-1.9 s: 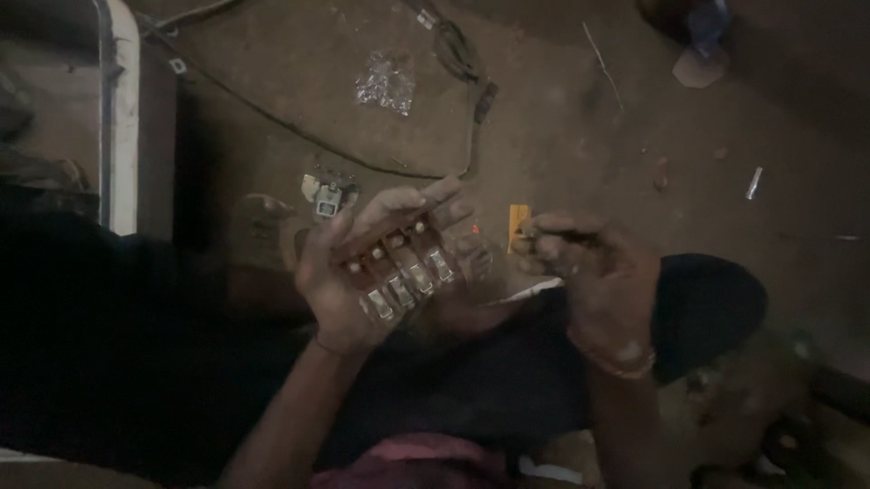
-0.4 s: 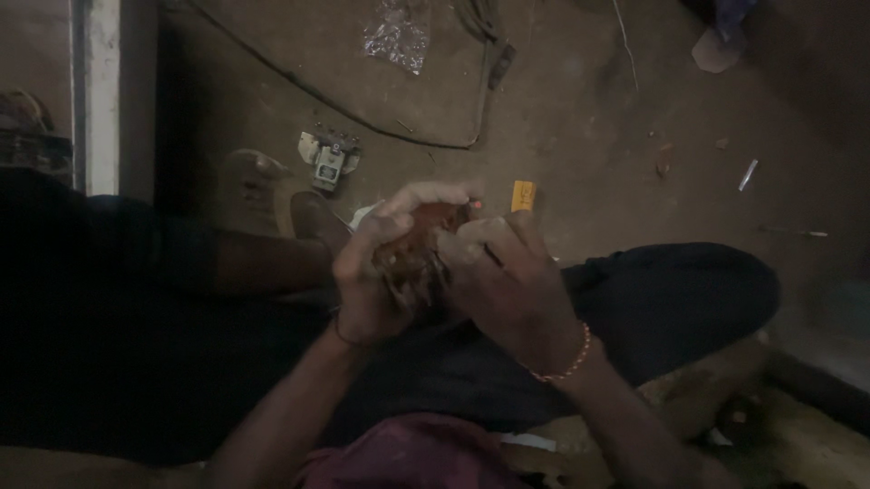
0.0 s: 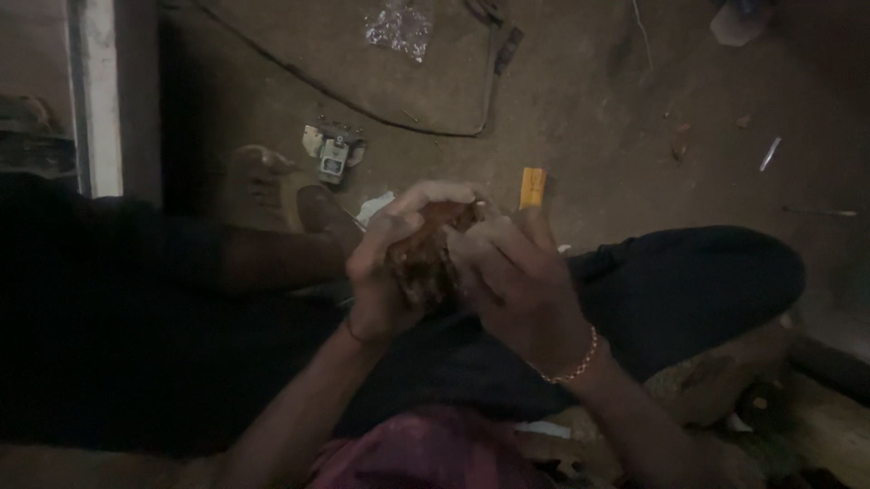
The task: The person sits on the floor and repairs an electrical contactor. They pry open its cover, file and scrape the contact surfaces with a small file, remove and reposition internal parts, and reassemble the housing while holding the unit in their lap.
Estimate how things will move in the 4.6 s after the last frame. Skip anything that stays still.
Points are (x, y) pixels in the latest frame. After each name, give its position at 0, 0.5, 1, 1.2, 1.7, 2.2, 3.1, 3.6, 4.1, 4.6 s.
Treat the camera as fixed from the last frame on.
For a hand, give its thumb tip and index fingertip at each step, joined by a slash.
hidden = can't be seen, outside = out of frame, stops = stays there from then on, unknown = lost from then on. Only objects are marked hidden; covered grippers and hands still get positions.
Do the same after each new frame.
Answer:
brown contact block with metal terminals: (427, 253) (442, 232) (426, 212) (436, 221) (434, 241) (434, 246) (433, 249) (438, 248) (429, 250) (423, 250)
small abrasive file piece: hidden hidden hidden hidden hidden (465, 255) (451, 239) (458, 248) hidden hidden
left hand: (408, 215)/(470, 195) (418, 208)/(462, 193) (425, 178)/(447, 140) (403, 190)/(443, 152) (406, 210)/(450, 193) (408, 214)/(446, 194) (396, 218)/(432, 200) (403, 221)/(438, 202) (396, 221)/(430, 205) (389, 224)/(429, 209)
right hand: (459, 263)/(458, 243) (457, 253)/(457, 245) (418, 171)/(401, 149) (457, 221)/(441, 199) (462, 248)/(462, 230) (481, 284)/(480, 265) (475, 275)/(471, 255) (482, 289)/(466, 262) (473, 279)/(456, 253) (468, 269)/(451, 240)

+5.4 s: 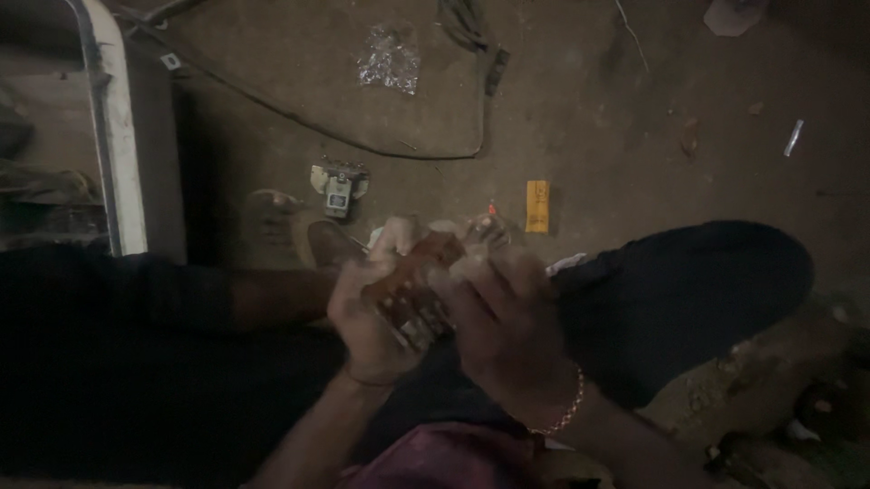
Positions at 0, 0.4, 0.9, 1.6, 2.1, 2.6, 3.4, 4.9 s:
left hand: (365, 258)/(422, 241) (371, 260)/(413, 243) (370, 262)/(403, 249) (378, 257)/(430, 240) (369, 261)/(413, 245) (365, 260)/(407, 246) (376, 261)/(417, 238) (373, 260)/(414, 251)
right hand: (456, 303)/(438, 277) (457, 308)/(443, 279) (466, 320)/(442, 285) (481, 323)/(459, 292) (453, 307)/(443, 279) (463, 311)/(467, 308) (465, 310)/(461, 305) (469, 316)/(455, 289)

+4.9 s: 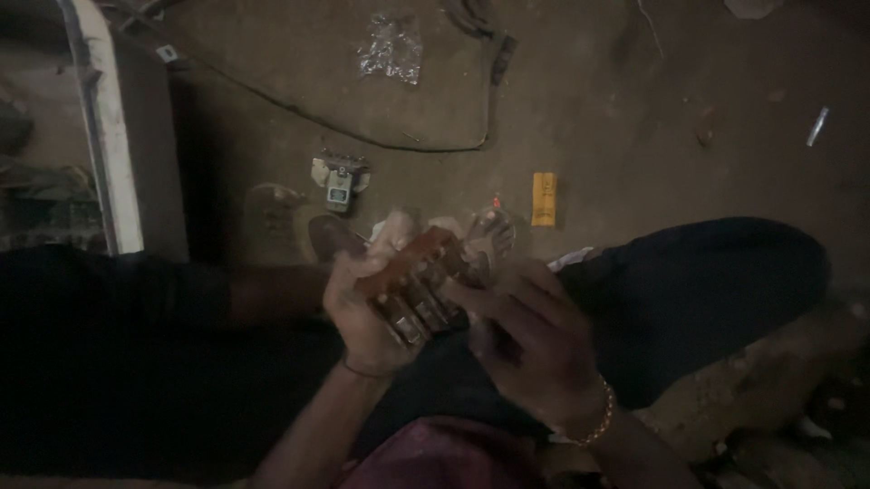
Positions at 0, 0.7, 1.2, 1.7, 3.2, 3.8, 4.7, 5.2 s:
brown contact block with metal terminals: (415, 283) (420, 282) (323, 211) (446, 225) (437, 225) (446, 209) stops
grey contactor body: (340, 179) (340, 179) (340, 179) (340, 179) (379, 181) (371, 161) (367, 177) (411, 132)
flat dark brown strip: (503, 57) (503, 57) (503, 57) (503, 57) (503, 57) (503, 60) (706, 43) (763, 185)
small abrasive file piece: hidden hidden (566, 133) (531, 126) stops
left hand: (371, 254)/(412, 245) (368, 245)/(396, 247) (269, 203)/(302, 190) (417, 178)/(427, 152) (410, 171)/(400, 125) (395, 147)/(373, 81) (392, 168)/(368, 133) (431, 163)/(418, 97)
right hand: (467, 312)/(453, 284) (483, 321)/(472, 304) (587, 149)/(600, 125) (464, 244)/(451, 182) (433, 230)/(413, 195) (486, 52)/outside outside (856, 195)/(742, 124)

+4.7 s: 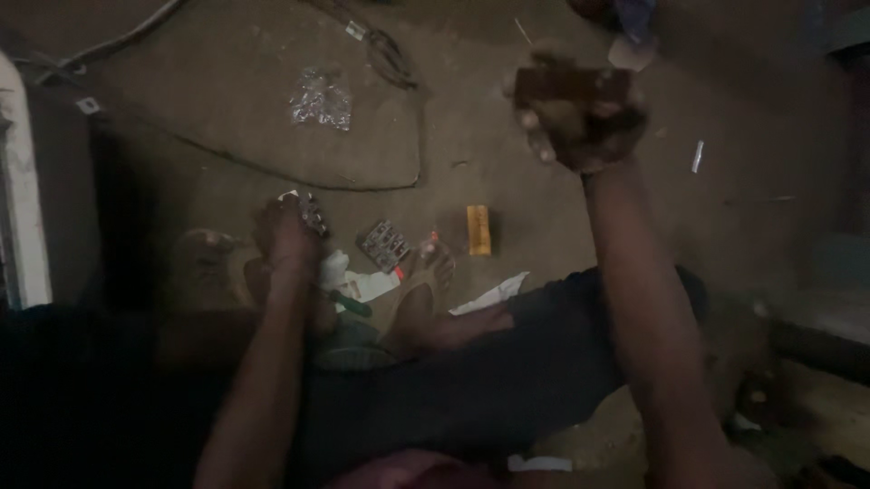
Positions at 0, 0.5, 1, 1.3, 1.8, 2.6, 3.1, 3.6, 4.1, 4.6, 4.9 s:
grey contactor body: (303, 216) (341, 171) (314, 255) (328, 266) (332, 276) (318, 265) (327, 284) (331, 286) (325, 265) (345, 249) (361, 238)
flat dark brown strip: (571, 86) (642, 198) hidden hidden hidden hidden hidden hidden hidden hidden hidden
left hand: (326, 206)/(301, 174) (355, 195)/(339, 137) (328, 290)/(315, 215) (342, 303)/(325, 227) (343, 311)/(332, 235) (328, 303)/(315, 230) (326, 323)/(330, 243) (332, 323)/(331, 248) (343, 301)/(321, 222) (361, 288)/(332, 228) (324, 250)/(333, 207)
right hand: (681, 36)/outside (684, 194)/(596, 145) (414, 313)/(417, 191) (391, 321)/(374, 203) (400, 323)/(378, 213) (403, 309)/(409, 198) (395, 343)/(372, 241) (400, 342)/(371, 248) (394, 329)/(367, 264) (387, 256)/(386, 236) (411, 225)/(403, 204)

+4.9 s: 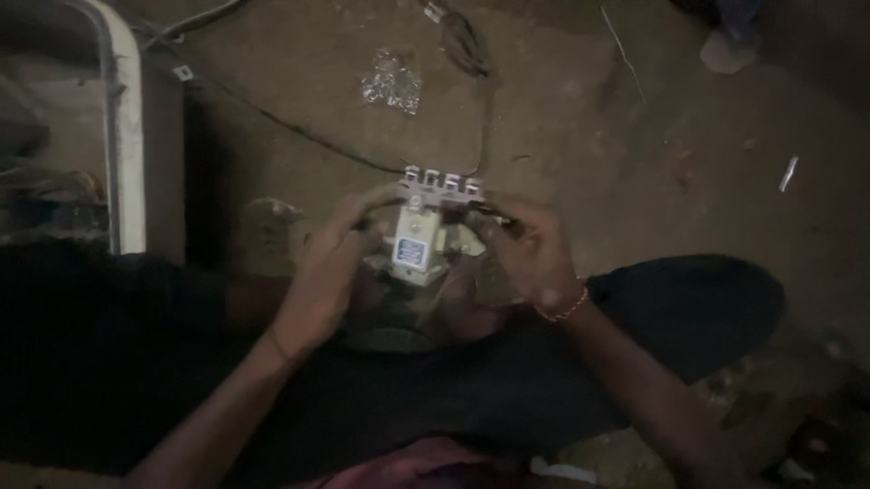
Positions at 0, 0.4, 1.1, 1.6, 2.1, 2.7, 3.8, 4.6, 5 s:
grey contactor body: (427, 228) (442, 228) (405, 203) (392, 225) (386, 235) (384, 306) (268, 226) (291, 220) (296, 226)
left hand: (389, 236)/(401, 193) (407, 235)/(406, 206) (379, 215)/(385, 204) (352, 185)/(406, 184) (401, 253)/(382, 178) (407, 302)/(391, 244) (276, 263)/(244, 184) (206, 203)/(293, 170) (218, 205)/(302, 172)
right hand: (473, 220)/(468, 197) (466, 225)/(454, 204) (451, 208)/(444, 197) (439, 223)/(431, 205) (470, 252)/(443, 215) (444, 322)/(444, 275) (493, 158)/(494, 148) (372, 109)/(387, 101) (408, 132)/(417, 128)

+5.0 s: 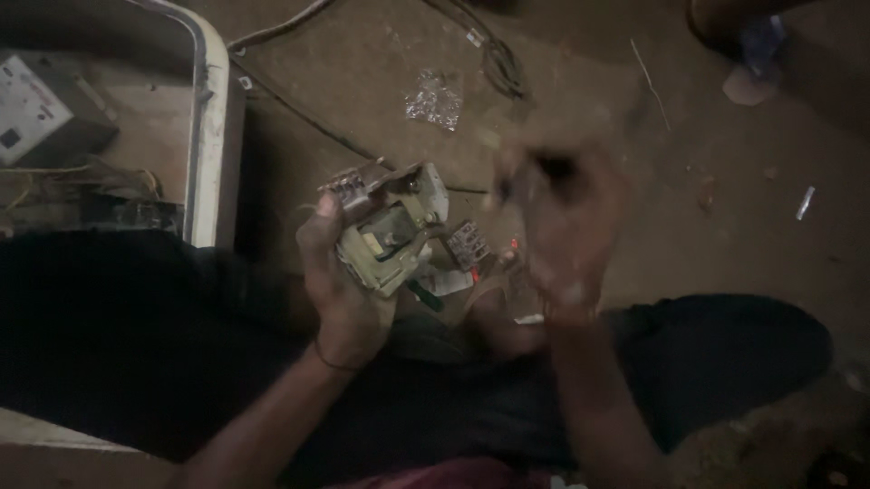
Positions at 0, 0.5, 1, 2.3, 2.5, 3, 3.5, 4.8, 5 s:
grey contactor body: (385, 225) (400, 244) (400, 246) (409, 241) (411, 247) (414, 249) (422, 266) (449, 287) (443, 292)
flat dark brown strip: hidden hidden hidden hidden (422, 152) (370, 161) (379, 188) (413, 203) (418, 223)
left hand: (323, 202)/(390, 177) (341, 215)/(410, 193) (346, 217)/(423, 195) (327, 197)/(410, 189) (347, 202)/(397, 191) (348, 190)/(374, 201) (378, 206)/(381, 236) (403, 216)/(398, 210) (410, 234)/(419, 206)
right hand: (502, 143)/(507, 140) (436, 242)/(443, 223) (432, 237)/(439, 225) (458, 229)/(479, 223) (478, 232)/(502, 223) (467, 237)/(480, 222) (456, 236)/(471, 214) (468, 242)/(464, 230) (467, 246)/(461, 233)

